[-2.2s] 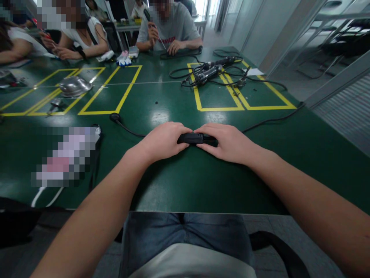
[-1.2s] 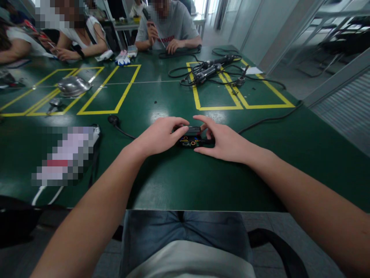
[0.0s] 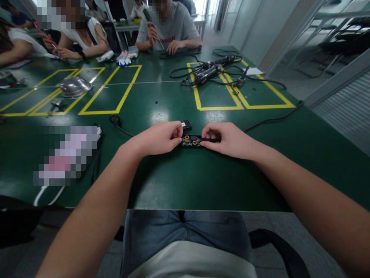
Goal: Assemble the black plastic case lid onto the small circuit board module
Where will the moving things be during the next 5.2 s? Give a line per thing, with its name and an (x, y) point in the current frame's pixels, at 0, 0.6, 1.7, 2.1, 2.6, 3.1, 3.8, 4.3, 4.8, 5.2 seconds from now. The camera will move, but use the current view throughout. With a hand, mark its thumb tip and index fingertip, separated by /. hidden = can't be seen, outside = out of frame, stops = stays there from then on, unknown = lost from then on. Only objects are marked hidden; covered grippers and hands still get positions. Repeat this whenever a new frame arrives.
black plastic case lid with white label: (182, 125) (182, 125) (182, 125) (182, 125) (182, 125) (182, 126) (192, 138) stops
left hand: (179, 140)/(178, 141) (173, 139)/(177, 137) (171, 141)/(175, 143) (170, 142)/(176, 143) (176, 132)/(180, 135) (177, 131)/(182, 126) (186, 146)/(197, 132) (184, 146)/(194, 138) (184, 146)/(195, 138) (184, 146)/(197, 138)
right hand: (199, 144)/(203, 142) (205, 136)/(204, 138) (205, 141)/(205, 145) (204, 141)/(205, 144) (204, 143)/(204, 144) (203, 145)/(205, 142) (212, 142)/(208, 134) (211, 142)/(201, 137) (205, 138)/(200, 139) (202, 134)/(200, 139)

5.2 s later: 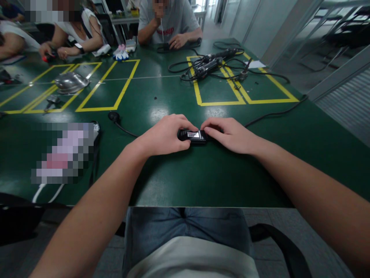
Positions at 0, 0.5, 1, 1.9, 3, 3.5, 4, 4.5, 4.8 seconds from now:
black plastic case lid with white label: (193, 135) (193, 136) (192, 137) (192, 136) (193, 136) (193, 132) (186, 120) (189, 123) (189, 123)
left hand: (185, 142)/(198, 134) (185, 143)/(197, 135) (188, 143)/(196, 134) (187, 145)/(197, 134) (193, 143)/(196, 133) (194, 140)/(195, 129) (183, 128)/(188, 117) (179, 127)/(187, 119) (177, 135)/(176, 136)
right hand: (203, 130)/(200, 135) (200, 133)/(199, 136) (198, 135)/(201, 135) (199, 138)/(198, 136) (197, 146)/(197, 136) (197, 147)/(196, 134) (197, 146)/(191, 117) (198, 145)/(192, 120) (203, 140)/(206, 137)

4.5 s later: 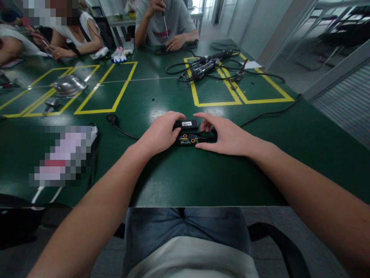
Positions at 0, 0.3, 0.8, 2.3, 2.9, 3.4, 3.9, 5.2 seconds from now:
left hand: (177, 128)/(185, 120) (175, 136)/(174, 137) (177, 140)/(176, 140) (172, 139)/(175, 141) (173, 139)/(176, 140) (174, 138)/(176, 141) (174, 138)/(176, 140) (170, 139)/(171, 142)
right hand: (196, 146)/(190, 121) (201, 140)/(204, 138) (201, 141)/(203, 140) (205, 140)/(204, 140) (200, 139)/(203, 140) (199, 138)/(204, 140) (200, 138)/(204, 140) (198, 138)/(200, 141)

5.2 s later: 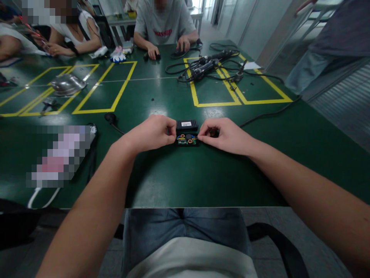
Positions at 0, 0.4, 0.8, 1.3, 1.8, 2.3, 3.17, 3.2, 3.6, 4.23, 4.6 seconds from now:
left hand: (170, 139)/(171, 142) (176, 130)/(177, 132) (175, 124)/(179, 121) (170, 125)/(178, 122) (171, 126)/(178, 123) (172, 126)/(179, 119) (177, 128)/(181, 114) (177, 128)/(181, 114) (177, 128)/(182, 119) stops
right hand: (198, 138)/(200, 141) (198, 137)/(201, 139) (197, 137)/(196, 128) (198, 138)/(195, 125) stops

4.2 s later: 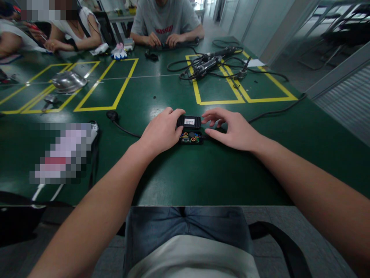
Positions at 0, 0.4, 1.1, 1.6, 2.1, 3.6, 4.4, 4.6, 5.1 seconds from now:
left hand: (179, 127)/(184, 115) (180, 127)/(184, 115) (181, 127)/(183, 115) (181, 127)/(183, 116) (181, 127)/(183, 117) (183, 123)/(185, 115) (182, 119)/(189, 120) (183, 121)/(189, 120) (183, 116)/(188, 119)
right hand: (203, 132)/(199, 120) (203, 133)/(198, 121) (203, 133)/(198, 122) (202, 133)/(198, 121) (203, 133)/(198, 121) (202, 132)/(197, 121) (201, 136)/(193, 129) stops

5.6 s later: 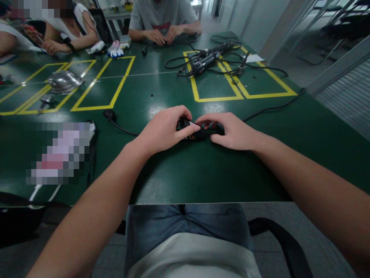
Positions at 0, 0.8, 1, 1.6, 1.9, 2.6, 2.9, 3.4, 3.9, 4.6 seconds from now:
black plastic case lid with white label: (193, 128) (187, 133) (188, 133) (188, 133) (188, 133) (189, 132) (192, 129) (186, 123) (184, 123) (183, 124)
left hand: (197, 128)/(190, 124) (189, 141)/(185, 132) (189, 142)/(185, 133) (188, 142)/(184, 132) (190, 142)/(184, 133) (195, 138)/(187, 134) (197, 127)/(187, 136) (190, 122)/(185, 125) (184, 125)/(183, 118) (176, 140)/(174, 139)
right hand: (209, 139)/(192, 128) (195, 141)/(193, 133) (195, 142)/(194, 133) (194, 142)/(194, 134) (194, 142)/(193, 133) (196, 142)/(191, 129) (196, 142)/(190, 127) (195, 140)/(190, 118) (196, 138)/(191, 123) (200, 138)/(202, 137)

